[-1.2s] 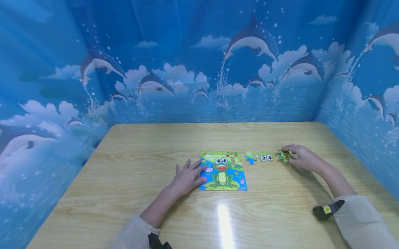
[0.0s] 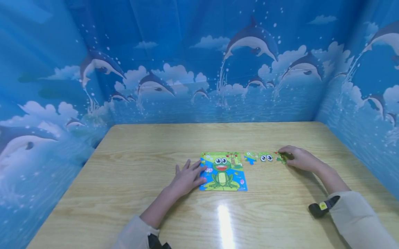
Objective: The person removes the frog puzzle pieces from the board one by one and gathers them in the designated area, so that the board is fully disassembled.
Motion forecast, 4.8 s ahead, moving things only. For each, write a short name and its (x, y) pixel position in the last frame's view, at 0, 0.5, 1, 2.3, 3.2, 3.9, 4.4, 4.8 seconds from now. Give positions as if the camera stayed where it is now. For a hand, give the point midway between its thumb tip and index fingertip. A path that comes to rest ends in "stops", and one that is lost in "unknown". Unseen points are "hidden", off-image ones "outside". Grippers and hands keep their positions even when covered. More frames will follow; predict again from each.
right hand: (282, 157) (282, 156) (278, 153) (215, 157) (209, 168) stops

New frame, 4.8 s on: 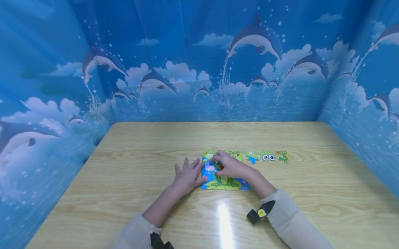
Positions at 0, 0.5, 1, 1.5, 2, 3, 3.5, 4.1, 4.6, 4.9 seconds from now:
blue puzzle piece with pink lotus: (210, 168) (210, 168) (210, 167) (211, 167) (213, 164) (247, 163) (255, 167) (256, 170) stops
right hand: (211, 168) (211, 168) (213, 167) (213, 166) (217, 161) (251, 161) (259, 166) (259, 169) stops

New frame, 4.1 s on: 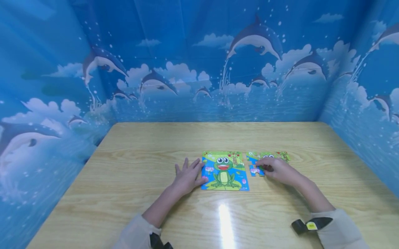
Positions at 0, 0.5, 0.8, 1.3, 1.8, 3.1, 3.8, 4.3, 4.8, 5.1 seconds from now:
right hand: (259, 169) (259, 170) (259, 170) (259, 170) (259, 169) (232, 162) (223, 168) stops

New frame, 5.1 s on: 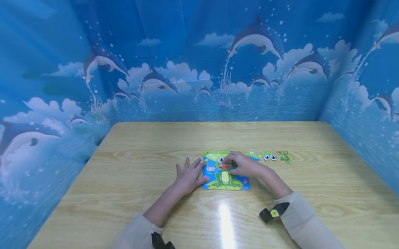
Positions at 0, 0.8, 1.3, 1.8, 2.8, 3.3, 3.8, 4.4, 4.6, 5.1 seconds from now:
puzzle piece with frog mouth: (224, 169) (225, 169) (225, 169) (225, 169) (225, 168) (225, 168) (225, 167) (225, 168) (227, 165) (239, 162)
right hand: (224, 169) (225, 169) (225, 169) (225, 170) (226, 166) (225, 165) (225, 165) (227, 164) (229, 162) (241, 159)

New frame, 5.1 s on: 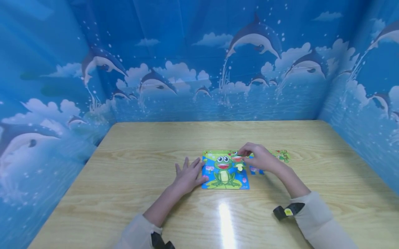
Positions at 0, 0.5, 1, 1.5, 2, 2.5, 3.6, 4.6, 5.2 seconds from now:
puzzle piece with frog mouth: (238, 162) (256, 164) (269, 166) (274, 170) (274, 170) (274, 170) (274, 170) hidden (273, 164)
right hand: (240, 158) (258, 160) (271, 162) (274, 165) (275, 166) (274, 165) (274, 164) (238, 164) (236, 169)

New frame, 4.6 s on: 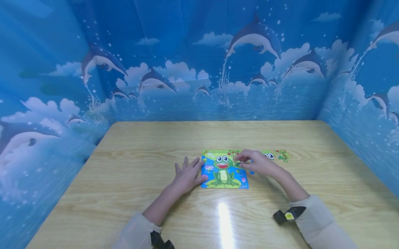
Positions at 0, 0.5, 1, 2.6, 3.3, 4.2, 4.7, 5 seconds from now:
blue and green pond-edge puzzle piece: (238, 169) (238, 169) (237, 168) (238, 168) (238, 167) (258, 163) (277, 164) (286, 166)
right hand: (237, 164) (236, 168) (236, 168) (237, 168) (238, 168) (259, 163) (280, 164) (289, 166)

